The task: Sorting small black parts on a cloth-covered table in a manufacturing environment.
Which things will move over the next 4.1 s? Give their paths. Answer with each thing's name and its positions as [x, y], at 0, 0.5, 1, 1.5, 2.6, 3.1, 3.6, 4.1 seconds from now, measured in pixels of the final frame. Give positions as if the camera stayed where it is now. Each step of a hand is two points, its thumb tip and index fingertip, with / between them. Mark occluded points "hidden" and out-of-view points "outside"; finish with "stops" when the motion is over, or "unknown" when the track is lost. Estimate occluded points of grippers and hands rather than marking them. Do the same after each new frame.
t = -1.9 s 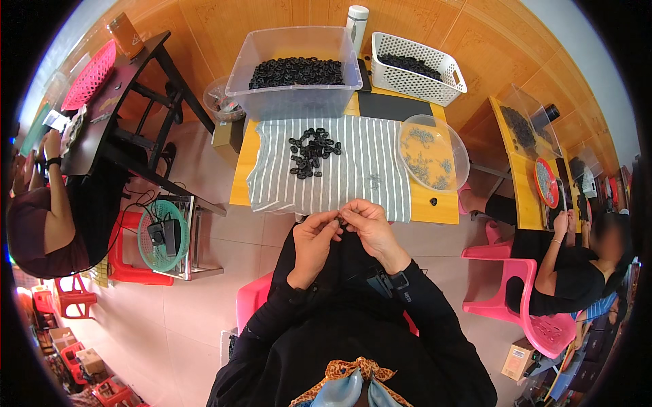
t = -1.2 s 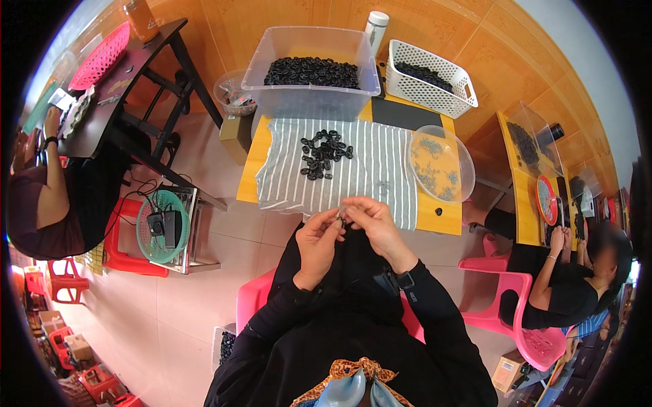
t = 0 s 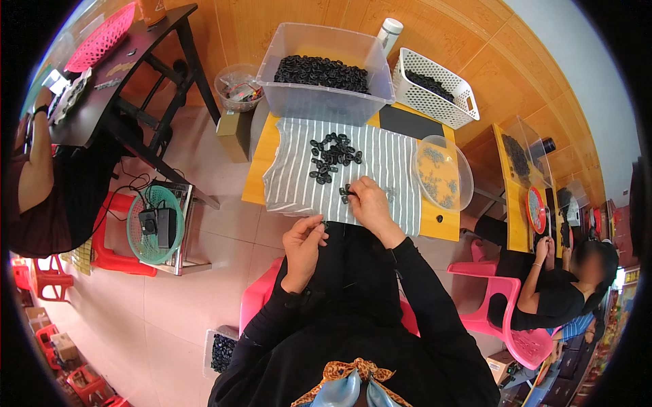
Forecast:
small black plastic insert: [324, 225] [326, 226] [327, 227] [346, 227] [362, 229] [362, 229] [366, 230] [368, 232]
black oval plastic shell: [348, 189] [350, 190] hidden hidden [365, 228] [363, 227] [367, 229] [370, 231]
left hand: [322, 228]/[323, 217] [323, 229]/[325, 218] [323, 229]/[325, 219] [340, 227]/[342, 220] [359, 232]/[363, 219] [358, 233]/[361, 220] [361, 236]/[364, 223] [363, 236]/[366, 224]
right hand: [354, 195]/[354, 190] [359, 195]/[357, 190] [368, 203]/[367, 201] [371, 211]/[367, 205] [369, 226]/[365, 224] [368, 229]/[364, 224] [370, 238]/[370, 226] [373, 238]/[374, 228]

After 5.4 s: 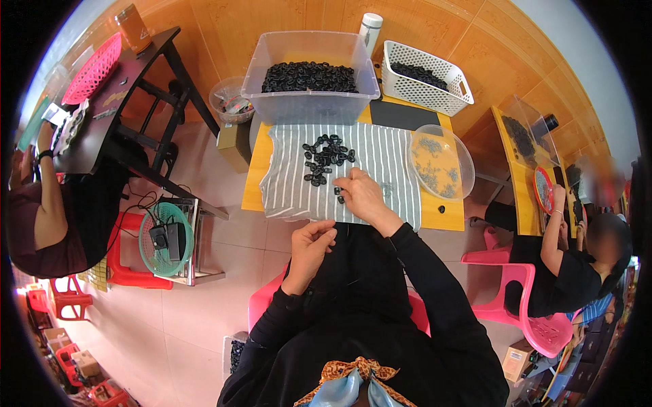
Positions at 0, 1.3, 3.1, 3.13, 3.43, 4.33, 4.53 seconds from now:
small black plastic insert: hidden [354, 226] hidden hidden hidden [376, 208] [375, 209]
left hand: [334, 232]/[336, 223] [349, 227]/[353, 220] [376, 202]/[377, 200] [376, 201]/[377, 199] [378, 197]/[379, 196] [374, 204]/[376, 204] [372, 206]/[373, 206]
right hand: [345, 192]/[339, 186] [388, 197]/[385, 195] [386, 205]/[383, 195] [386, 204]/[383, 195] [391, 200]/[391, 192] [387, 205]/[385, 204] [385, 207]/[384, 206]

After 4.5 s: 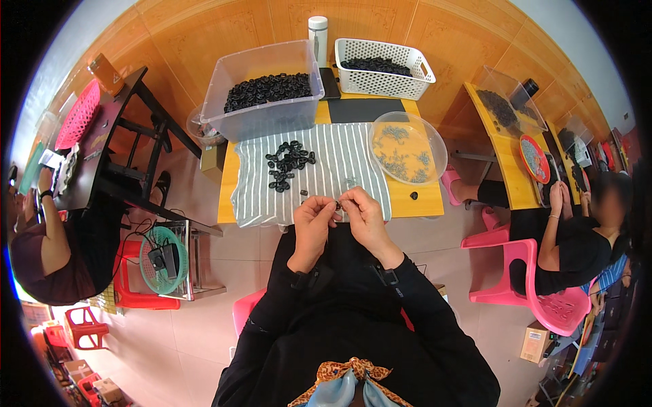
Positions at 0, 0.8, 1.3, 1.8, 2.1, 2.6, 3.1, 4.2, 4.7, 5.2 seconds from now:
small black plastic insert: [337, 206] [331, 211] [330, 214] [320, 222] [301, 225] [293, 228] [295, 229] [308, 228] [321, 224] [320, 227]
black oval plastic shell: hidden hidden hidden hidden hidden [304, 193] [310, 196] [330, 200] [324, 219] [322, 224]
left hand: [332, 203]/[334, 203] [325, 208]/[328, 207] [325, 210]/[327, 209] [317, 226]/[319, 221] [301, 229]/[301, 220] [288, 231]/[288, 222] [290, 232]/[291, 225] [303, 231]/[304, 224] [319, 231]/[319, 216] [319, 232]/[320, 218]
right hand: [345, 202]/[344, 201] [339, 207]/[337, 206] [336, 208]/[335, 209] [326, 224]/[325, 206] [305, 200]/[304, 192] [303, 197]/[309, 191] [312, 198]/[308, 189] [330, 204]/[328, 197] [331, 216]/[326, 214] [328, 223]/[323, 219]

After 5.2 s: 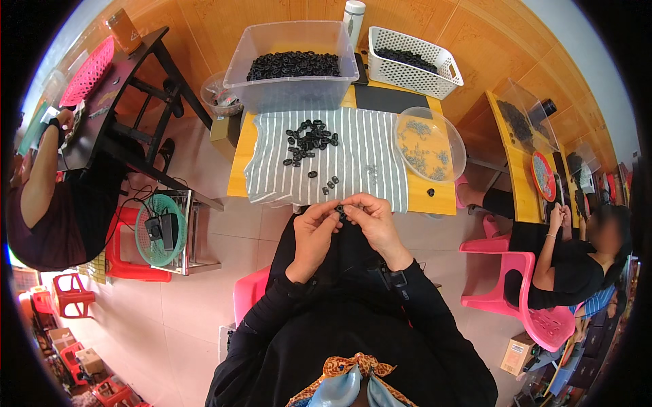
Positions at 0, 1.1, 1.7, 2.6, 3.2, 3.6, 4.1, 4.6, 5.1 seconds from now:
small black plastic insert: [326, 190] [326, 190] [326, 190] [326, 190] [326, 190] [326, 190] [325, 188] [331, 194] [346, 208]
left hand: [337, 216]/[339, 202] [337, 217]/[339, 202] [332, 216]/[332, 204] [313, 214]/[314, 203] [338, 219]/[341, 210] [340, 217]/[343, 206] [317, 190]/[318, 182] [326, 196]/[328, 192] [339, 212]/[341, 211]
right hand: [347, 207]/[342, 203] [347, 218]/[343, 204] [374, 183]/[370, 174] [323, 181]/[323, 177] [372, 197]/[372, 195] [370, 196]/[370, 195] [366, 205]/[366, 205] [360, 206]/[359, 205] [356, 208]/[355, 209]

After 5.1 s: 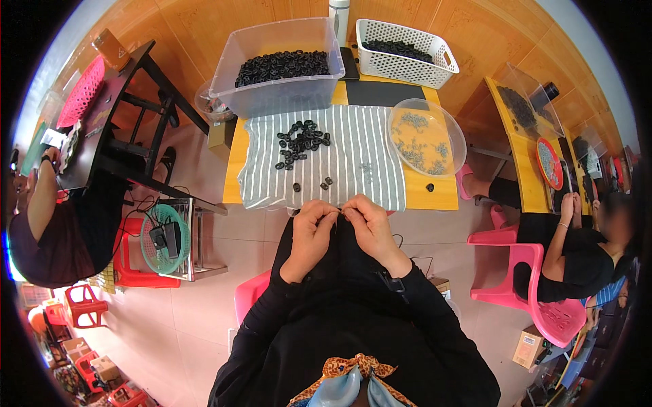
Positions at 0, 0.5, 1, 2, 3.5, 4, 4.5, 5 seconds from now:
black oval plastic shell: [296, 187] [296, 187] [296, 187] [284, 186] [310, 212] [310, 211] [315, 215] [323, 222]
small black plastic insert: [339, 211] [337, 214] [331, 214] [289, 211] [318, 211] [319, 211] [324, 214] [333, 221]
left hand: [333, 215]/[335, 214] [331, 217]/[333, 216] [327, 219]/[329, 212] [290, 217]/[288, 204] [317, 216]/[316, 202] [318, 215]/[316, 202] [322, 218]/[321, 206] [327, 224]/[328, 214]
right hand: [350, 210]/[348, 211] [345, 214]/[345, 216] [338, 219]/[336, 202] [308, 185]/[307, 184] [328, 210]/[321, 204] [327, 219]/[321, 203] [331, 221]/[326, 208] [340, 225]/[336, 216]

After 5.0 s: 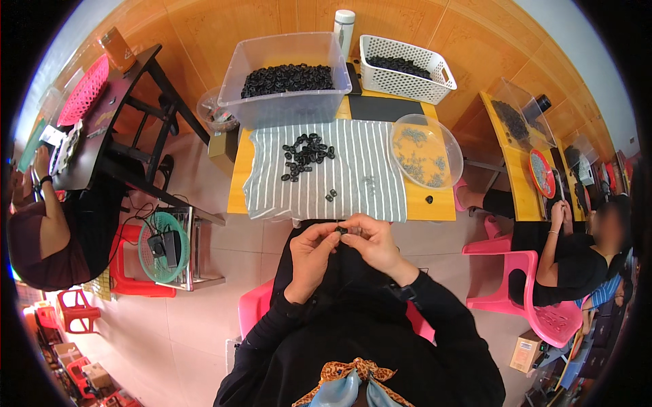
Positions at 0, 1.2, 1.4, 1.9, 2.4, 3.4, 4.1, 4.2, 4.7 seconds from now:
black wrist camera with strap: hidden [393, 309] [390, 312] [405, 337] [407, 334] [369, 133] stops
left hand: [334, 236]/[335, 225] [378, 301]/[380, 290] [374, 311]/[381, 301] [382, 331]/[395, 324] [383, 329]/[399, 322] [325, 188]/[324, 176] [325, 187]/[328, 182] [325, 186]/[328, 182] [307, 161]/[308, 156]
right hand: [347, 236]/[343, 227] [330, 227]/[324, 223] [326, 227]/[320, 224] [373, 279]/[367, 275] [400, 322]/[397, 304] [370, 143]/[375, 135] [369, 156]/[375, 152] [369, 159]/[374, 153] [311, 257]/[315, 226]

